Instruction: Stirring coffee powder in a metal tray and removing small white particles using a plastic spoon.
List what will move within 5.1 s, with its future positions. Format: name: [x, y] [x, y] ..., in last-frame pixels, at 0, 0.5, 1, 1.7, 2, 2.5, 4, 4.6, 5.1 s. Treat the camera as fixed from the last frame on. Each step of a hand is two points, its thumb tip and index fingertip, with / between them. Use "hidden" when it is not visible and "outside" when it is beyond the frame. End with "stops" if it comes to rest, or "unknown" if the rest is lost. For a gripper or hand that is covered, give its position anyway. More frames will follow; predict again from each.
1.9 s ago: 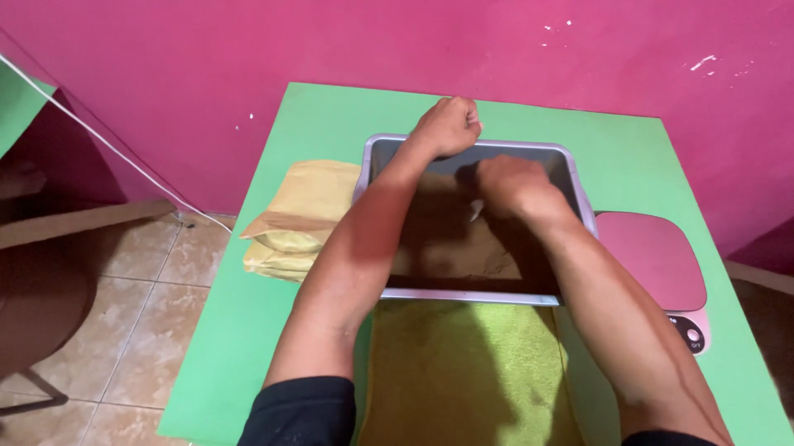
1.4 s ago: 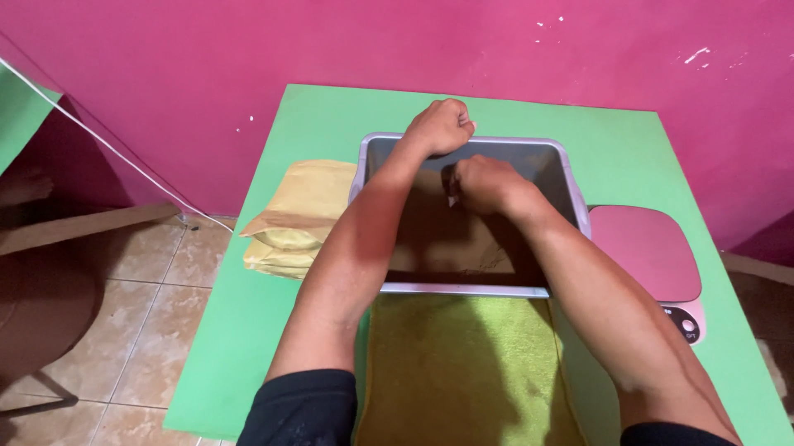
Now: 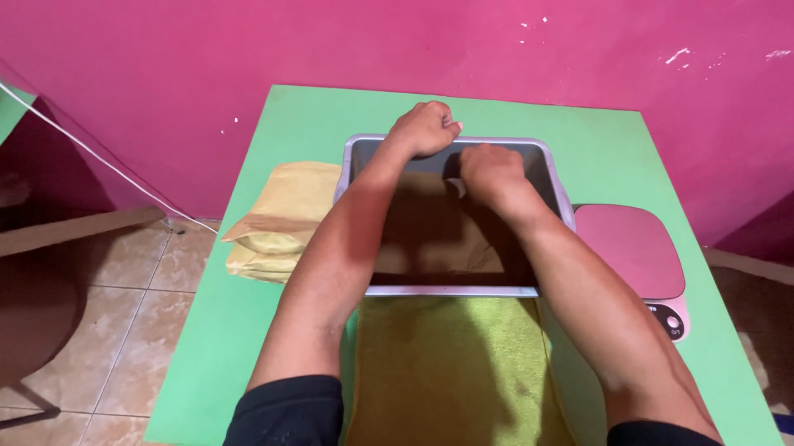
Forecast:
white plastic spoon: [459, 186] [439, 191] [439, 201] [444, 193] [441, 195] [441, 198] [445, 169] [416, 186] [497, 174]
right hand: [472, 166]/[473, 178] [453, 187]/[451, 194] [445, 202]/[436, 204] [462, 159]/[458, 159] [460, 163]/[456, 163] [447, 175]/[459, 164] [460, 171]/[459, 175] [423, 189]/[415, 192] [520, 162]/[518, 159]

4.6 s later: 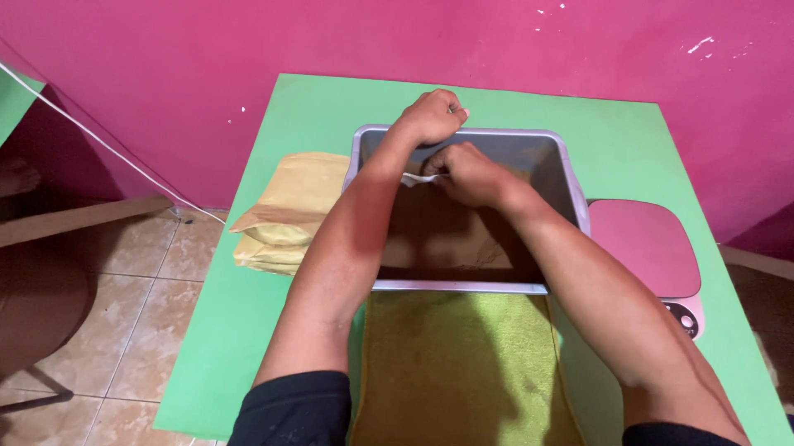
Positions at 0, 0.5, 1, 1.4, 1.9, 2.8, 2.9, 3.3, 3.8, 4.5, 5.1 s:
white plastic spoon: [424, 178] [507, 167] [512, 170] [464, 164] [420, 176] [424, 197] [425, 191] [430, 213] [434, 205] [442, 210] [430, 209]
left hand: [465, 114]/[459, 121] [464, 118]/[458, 125] [465, 116]/[458, 124] [465, 116]/[460, 124] [458, 103]/[457, 117] [451, 122]/[456, 114] [450, 123]/[454, 117] [452, 122]/[455, 119] [452, 121]/[454, 121] [446, 117]/[452, 120] [446, 117]/[451, 120]
right hand: [431, 182]/[424, 184] [531, 156]/[529, 153] [533, 153]/[530, 154] [491, 174]/[482, 169] [426, 177]/[422, 182] [428, 196]/[421, 201] [435, 192]/[427, 195] [432, 220]/[422, 216] [435, 208]/[426, 206] [454, 211]/[440, 218] [447, 207]/[436, 216]

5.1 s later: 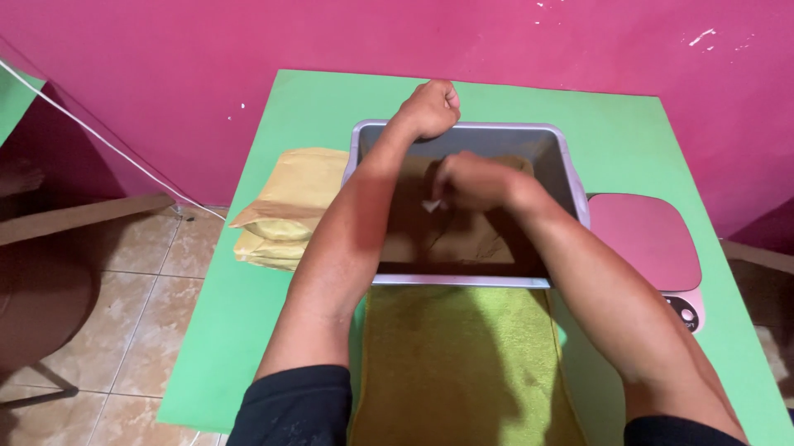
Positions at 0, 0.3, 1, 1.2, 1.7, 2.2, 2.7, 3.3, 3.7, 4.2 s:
white plastic spoon: [433, 204] [420, 225] [470, 198] [445, 205] [466, 200] [484, 189] [457, 179] [458, 180] [484, 190] [482, 198]
right hand: [449, 202]/[438, 211] [426, 221]/[420, 231] [474, 181]/[473, 183] [468, 190]/[450, 209] [488, 187]/[479, 189] [511, 182]/[498, 184] [481, 174]/[476, 181] [467, 188]/[466, 189] [487, 169]/[486, 168] [501, 187]/[490, 177]

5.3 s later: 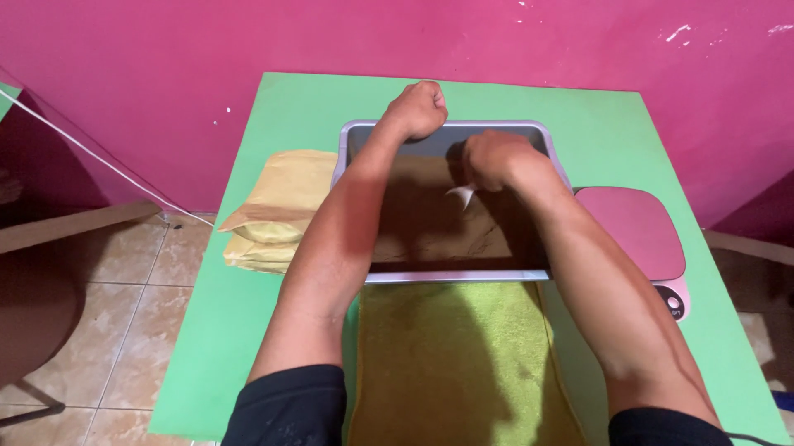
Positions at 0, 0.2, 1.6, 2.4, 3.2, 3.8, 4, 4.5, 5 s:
white plastic spoon: [465, 192] [460, 195] hidden [445, 209] [452, 204] [469, 189] [534, 161] [487, 236] [446, 203]
left hand: [432, 113]/[436, 119] [432, 112]/[437, 117] [434, 112]/[437, 115] [435, 113]/[438, 117] [448, 108]/[441, 117] stops
right hand: [482, 181]/[479, 177] [464, 165]/[459, 167] [488, 190]/[490, 199] [469, 193]/[463, 210] [462, 204]/[459, 195] [476, 165]/[477, 171] [488, 188]/[489, 189] [490, 250]/[486, 231] [451, 201]/[452, 189]

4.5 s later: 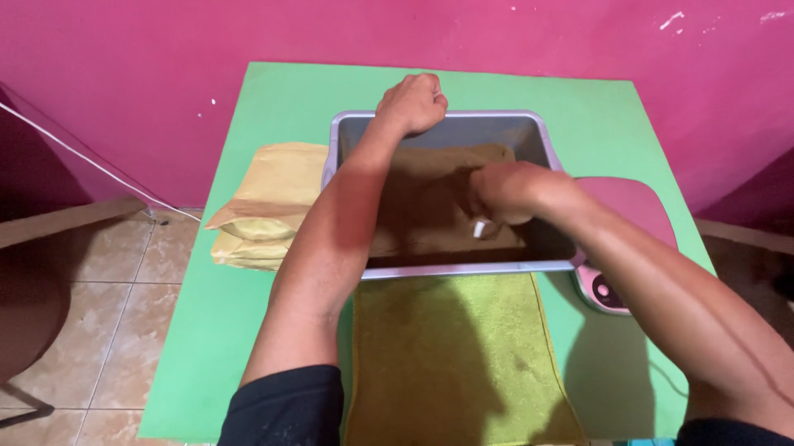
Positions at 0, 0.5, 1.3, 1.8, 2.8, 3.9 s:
white plastic spoon: [480, 225] [438, 193] [482, 181] [469, 186] [449, 179] [438, 210]
left hand: [436, 100]/[434, 105] [434, 98]/[429, 105] [434, 99]/[430, 106] [435, 99]/[430, 106] [414, 95]/[434, 82] [414, 99]/[435, 87]
right hand: [483, 240]/[479, 220] [443, 191]/[444, 178] [508, 167]/[503, 178] [487, 177]/[494, 178] [460, 177]/[453, 184] [459, 203]/[439, 212]

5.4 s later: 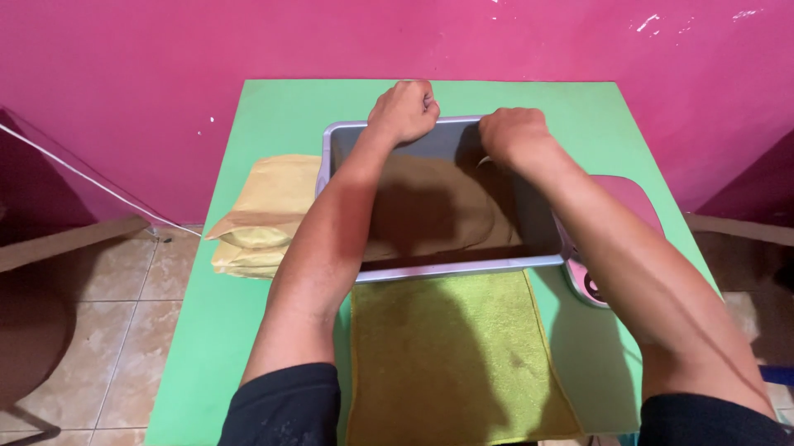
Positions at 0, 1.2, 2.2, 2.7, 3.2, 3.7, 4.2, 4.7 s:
white plastic spoon: [486, 160] [503, 141] hidden hidden hidden [468, 136] [468, 167] [492, 170]
left hand: [429, 104]/[423, 112] [428, 107]/[421, 114] [429, 107]/[424, 114] [429, 89]/[426, 96] [415, 83]/[409, 82] [413, 106]/[420, 106] [410, 107]/[421, 113] [409, 108]/[422, 106]
right hand: [503, 145]/[494, 142] [532, 125]/[521, 127] [478, 162]/[478, 164] [451, 152]/[449, 156] [436, 156]/[433, 157] [441, 139]/[440, 151] [479, 169]/[459, 177] [492, 148]/[490, 147]

